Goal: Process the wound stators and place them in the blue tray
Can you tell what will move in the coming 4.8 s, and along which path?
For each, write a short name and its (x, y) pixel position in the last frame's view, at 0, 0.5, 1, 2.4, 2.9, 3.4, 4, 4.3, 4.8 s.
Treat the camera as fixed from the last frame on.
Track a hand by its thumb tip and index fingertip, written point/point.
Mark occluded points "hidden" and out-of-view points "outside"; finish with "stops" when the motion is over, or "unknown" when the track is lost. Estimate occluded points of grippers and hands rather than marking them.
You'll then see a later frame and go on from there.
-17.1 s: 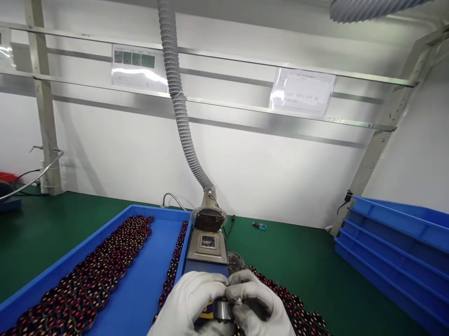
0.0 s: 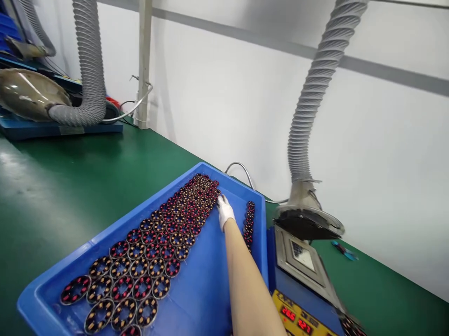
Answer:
right hand: (214, 193)/(214, 192) outside outside unknown

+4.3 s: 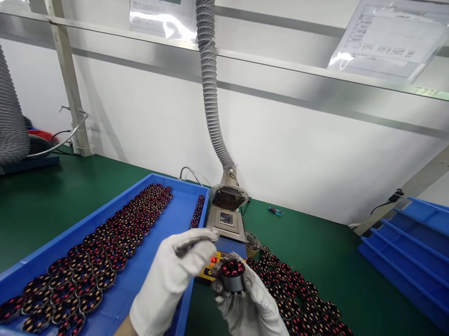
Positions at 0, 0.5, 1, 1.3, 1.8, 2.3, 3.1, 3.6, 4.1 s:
wound stator with red coils and metal rim: (232, 274) (241, 269) (235, 277) (237, 274) (235, 276) (230, 278) (231, 273) stops
left hand: (215, 252)/(224, 242) (215, 258)/(222, 239) (222, 259)/(223, 256) (222, 280)/(233, 272) (218, 279)/(231, 273) (237, 259)/(245, 256) (216, 244)/(214, 229) (221, 244)/(225, 232) (222, 249)/(223, 232)
right hand: (241, 273)/(225, 257) (258, 266)/(238, 254) (247, 271)/(229, 258) (251, 271)/(239, 256) (248, 274)/(236, 256) (223, 279)/(227, 277) (225, 274)/(235, 277) (221, 278)/(230, 281) (224, 278)/(233, 275)

